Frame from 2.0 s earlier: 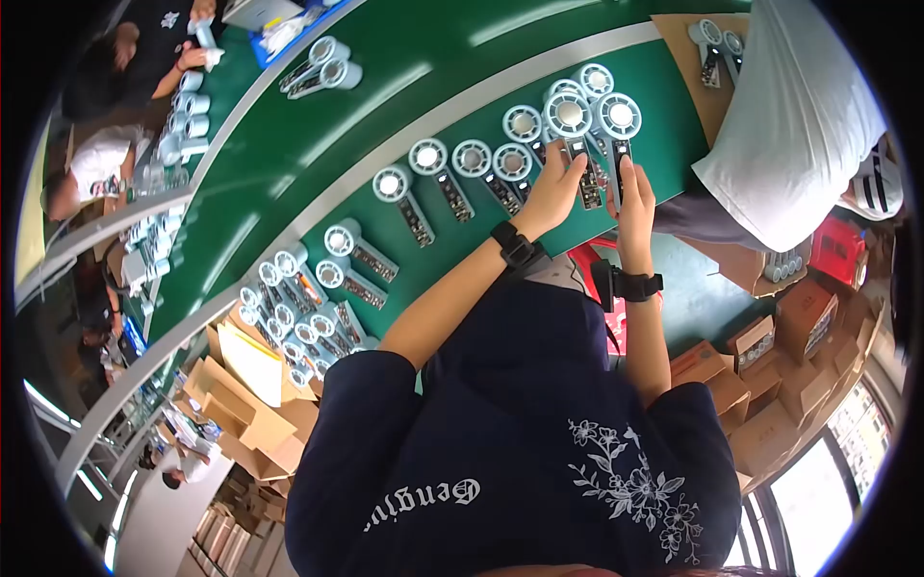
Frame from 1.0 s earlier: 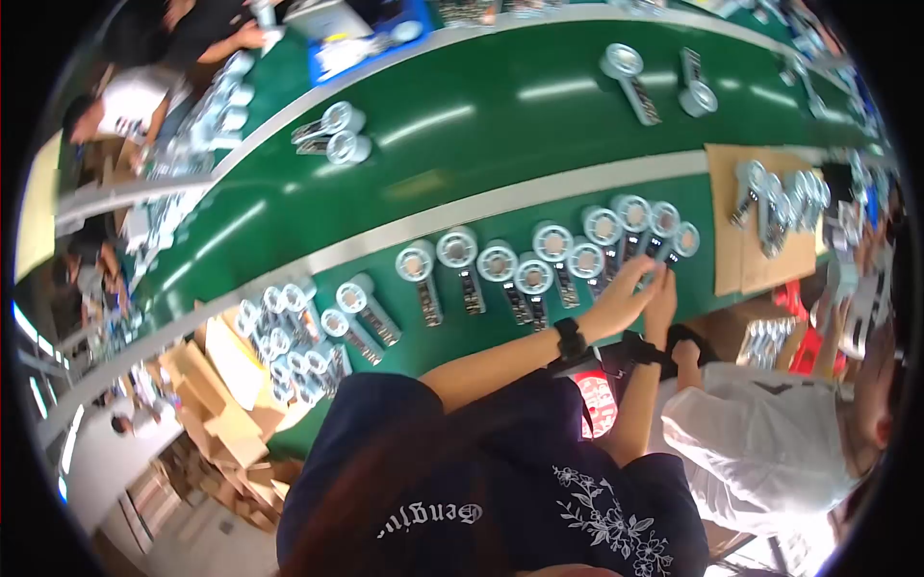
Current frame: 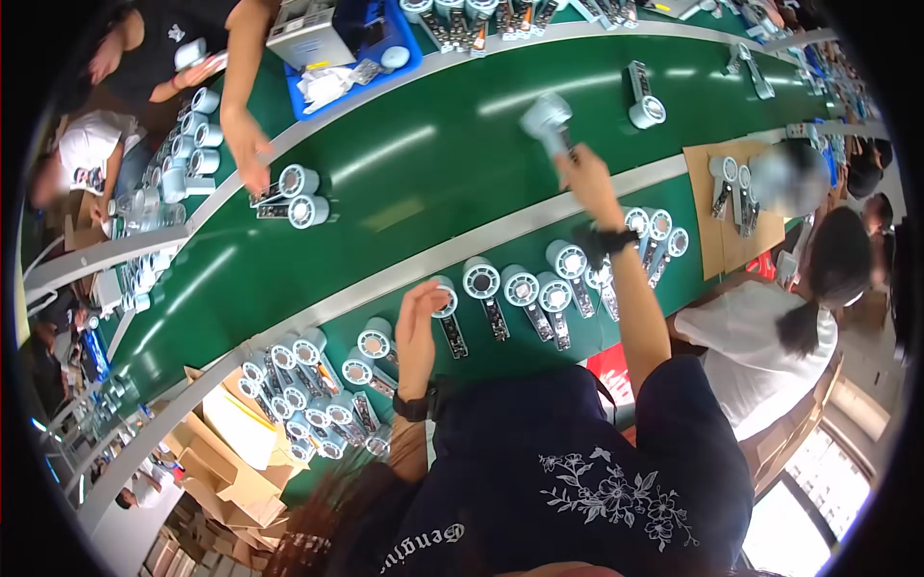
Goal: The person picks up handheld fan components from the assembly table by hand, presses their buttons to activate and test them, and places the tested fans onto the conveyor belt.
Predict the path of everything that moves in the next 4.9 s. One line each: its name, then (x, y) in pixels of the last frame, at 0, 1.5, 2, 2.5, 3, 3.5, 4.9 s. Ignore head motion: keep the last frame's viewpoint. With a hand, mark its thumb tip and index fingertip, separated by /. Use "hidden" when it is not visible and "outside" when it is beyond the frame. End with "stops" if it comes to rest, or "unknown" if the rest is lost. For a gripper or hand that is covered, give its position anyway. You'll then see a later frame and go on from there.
light blue handheld fan: (553, 130) (428, 292) (449, 314) (431, 304) (432, 298) (474, 293) (485, 289)
light blue handheld fan: (644, 100) (566, 381) (532, 368) (553, 338) (529, 361) (524, 351) (508, 334)
left hand: (427, 297)/(437, 286) (497, 365)/(499, 346) (521, 411)/(517, 392) (457, 391)/(475, 373) (447, 409)/(450, 375) (478, 405)/(478, 379) (474, 385)/(473, 352)
right hand: (556, 157)/(568, 163) (561, 395)/(561, 345) (530, 387)/(523, 359) (559, 372)/(539, 360) (534, 412)/(508, 389) (526, 401)/(503, 379) (501, 380)/(483, 362)

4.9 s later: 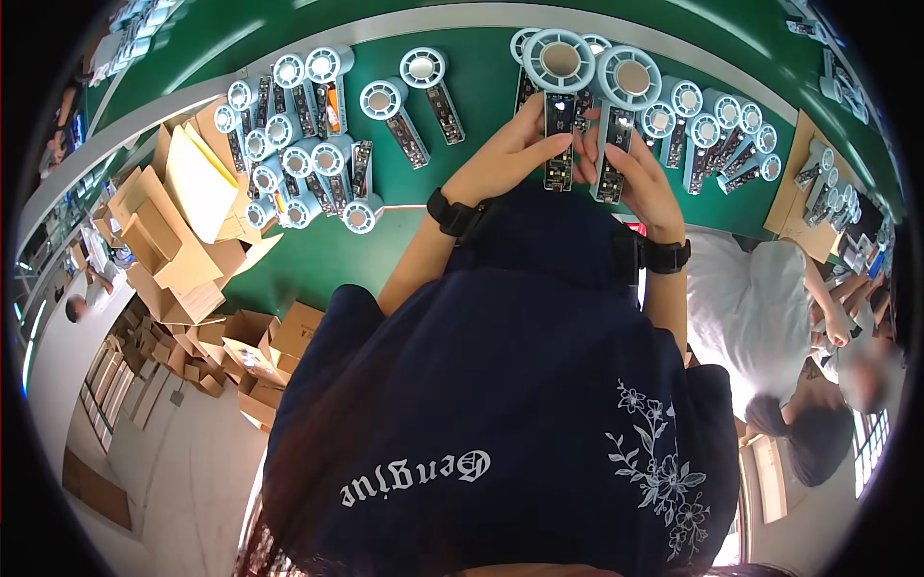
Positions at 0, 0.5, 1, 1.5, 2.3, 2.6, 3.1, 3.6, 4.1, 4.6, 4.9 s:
light blue handheld fan: (559, 94) (560, 89) (564, 95) (551, 87) (547, 99) (548, 98) (550, 93) (564, 94) (652, 121) (739, 184) (753, 193)
light blue handheld fan: (622, 107) (623, 122) (630, 132) (619, 129) (615, 119) (621, 125) (636, 129) (643, 131) (710, 171) (767, 231) (768, 224)
left hand: (567, 136)/(576, 101) (566, 146)/(571, 107) (573, 149)/(580, 110) (551, 127)/(570, 112) (548, 153)/(552, 124) (552, 151)/(562, 134) (563, 139)/(579, 126) (575, 147)/(592, 128) (676, 181)/(680, 157) (752, 234)/(754, 202) (752, 233)/(762, 209)
right hand: (610, 143)/(587, 115) (606, 171)/(586, 138) (627, 168)/(596, 145) (621, 161)/(589, 146) (623, 152)/(590, 148) (625, 159)/(597, 152) (637, 164)/(609, 157) (639, 173)/(613, 155) (695, 198)/(687, 172) (760, 233)/(756, 223) (761, 211)/(760, 211)

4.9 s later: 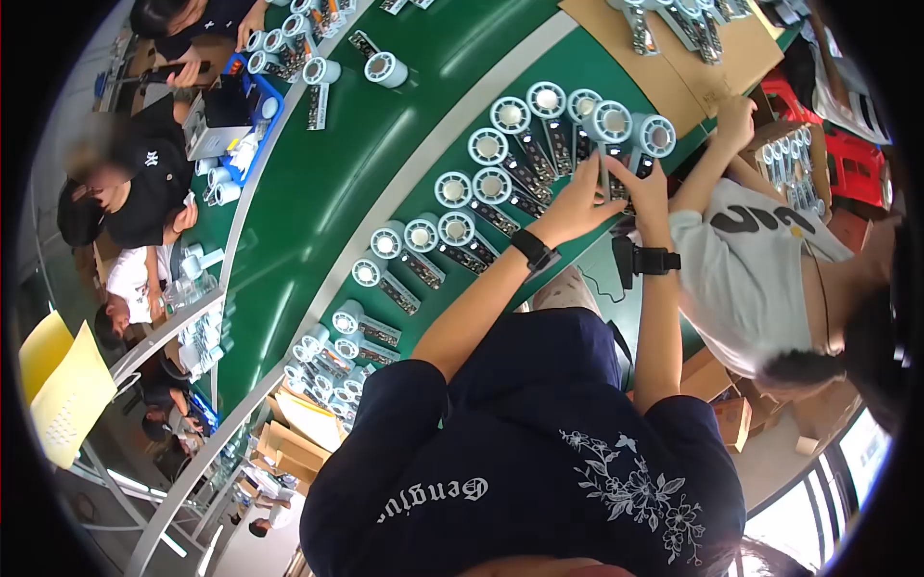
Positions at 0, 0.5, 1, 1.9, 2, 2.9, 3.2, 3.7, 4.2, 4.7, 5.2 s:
light blue handheld fan: (612, 141) (613, 109) stops
light blue handheld fan: (648, 149) (660, 124) (643, 110) stops
light blue handheld fan: (319, 87) (319, 87) (295, 116) (316, 112) (296, 142) (412, 337) (423, 329) (383, 340) (379, 333) (370, 327) (371, 316)
light blue handheld fan: (377, 61) (377, 61) (377, 61) (318, 133) (297, 154) (400, 327) (405, 315) (386, 330) (385, 328) (383, 318) (383, 309)
left hand: (619, 197)/(610, 159) (293, 181)/(288, 170) (303, 133)/(298, 118) (320, 150)/(316, 141) (321, 168)/(309, 158) (411, 357)/(397, 357) (428, 360)/(435, 353) (388, 382)/(387, 365) (382, 380)/(379, 362) (371, 375)/(371, 354) (372, 364)/(371, 347)
right hand: (613, 160)/(625, 152) (622, 127)/(631, 118) (614, 117)/(638, 114) (438, 221)/(441, 210) (399, 241)/(397, 225) (402, 337)/(408, 344) (415, 334)/(421, 341) (396, 366)/(388, 355) (394, 362)/(389, 355) (394, 353)/(390, 345) (390, 345)/(393, 347)

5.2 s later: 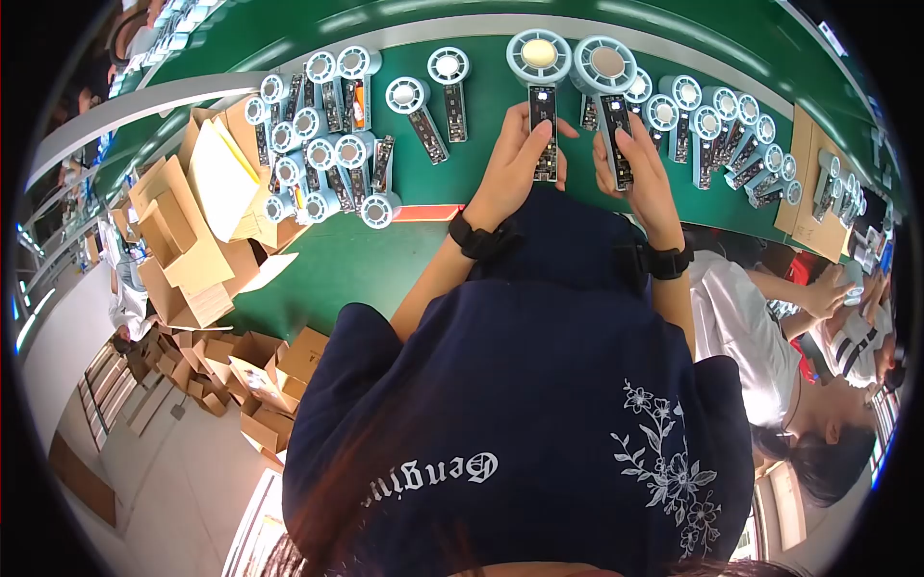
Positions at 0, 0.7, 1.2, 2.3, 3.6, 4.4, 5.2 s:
light blue handheld fan: (540, 85) (532, 84) (538, 90) (527, 88) (701, 122) (738, 74) (755, 76)
light blue handheld fan: (611, 95) (601, 92) (609, 99) (594, 98) (778, 184) (796, 197) (786, 224)
left hand: (546, 125)/(550, 109) (536, 121)/(541, 99) (540, 127)/(545, 100) (530, 124)/(535, 98) (694, 144)/(692, 128) (732, 85)/(725, 73) (750, 77)/(739, 78)
right hand: (621, 131)/(604, 135) (615, 128)/(597, 127) (622, 134)/(599, 119) (612, 132)/(587, 119) (746, 193)/(734, 179) (764, 210)/(753, 203) (755, 227)/(744, 220)

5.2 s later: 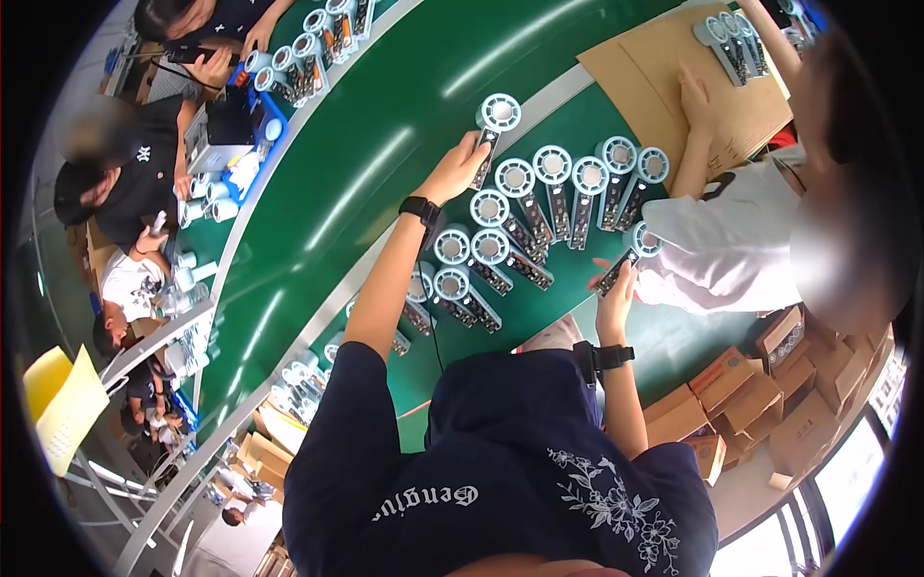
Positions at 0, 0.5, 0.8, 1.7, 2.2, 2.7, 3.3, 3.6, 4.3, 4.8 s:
light blue handheld fan: (491, 130) (509, 143) (502, 151) stops
light blue handheld fan: (635, 251) (616, 248) (606, 256) hidden hidden hidden hidden hidden hidden hidden
light blue handheld fan: (348, 381) (348, 381) (348, 381) (346, 371) (340, 400) (332, 399) (324, 408) (327, 403) (333, 398) (335, 395)
light blue handheld fan: (348, 359) (348, 359) (348, 359) (344, 356) (339, 398) (342, 400) (342, 401) (342, 399) (353, 390) (350, 388)
left hand: (485, 142)/(489, 145) (495, 162)/(496, 146) (424, 238)/(426, 218) (373, 377)/(368, 376) (355, 409)/(360, 400) (349, 412)/(347, 392) (341, 423)/(339, 401) (344, 419)/(344, 397) (351, 414)/(357, 397) (354, 411)/(351, 387)
right hand: (628, 261)/(615, 262) (600, 251)/(597, 269) (506, 317)/(530, 329) (359, 371)/(369, 350) (361, 399)/(367, 397) (366, 403)/(369, 402) (368, 411)/(365, 398) (369, 407)/(369, 401) (378, 402)/(375, 390) (376, 401)/(376, 395)

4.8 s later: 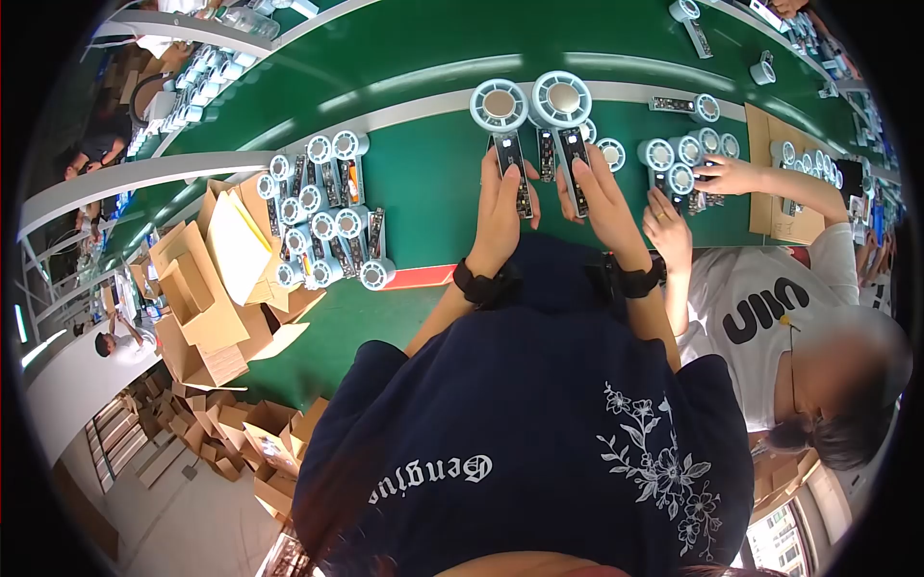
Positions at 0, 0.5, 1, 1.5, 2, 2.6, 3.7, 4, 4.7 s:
light blue handheld fan: (504, 133) (506, 131) (521, 127) (568, 123) (659, 152) (664, 160) (692, 154) stops
light blue handheld fan: (567, 127) (571, 132) (582, 130) (623, 134) (693, 168) (698, 169) (714, 153) stops
light blue handheld fan: hidden hidden hidden hidden (697, 19) (697, 19) (697, 19) (697, 19) outside
light blue handheld fan: hidden hidden hidden hidden hidden hidden (680, 25) (680, 25) (645, 26)
left hand: (512, 166)/(515, 144) (512, 164)/(515, 143) (518, 159)/(532, 149) (564, 141)/(566, 141) (659, 165)/(653, 171) (665, 171)/(655, 175) (683, 158)/(668, 162) (549, 37)/(546, 38) (517, 13)/(514, 21)
right hand: (579, 161)/(563, 163) (582, 165)/(565, 164) (593, 160)/(574, 157) (627, 154)/(609, 159) (689, 184)/(674, 192) (696, 179)/(685, 185) (723, 161)/(723, 159) (707, 58)/(711, 47) (651, 45)/(647, 34)

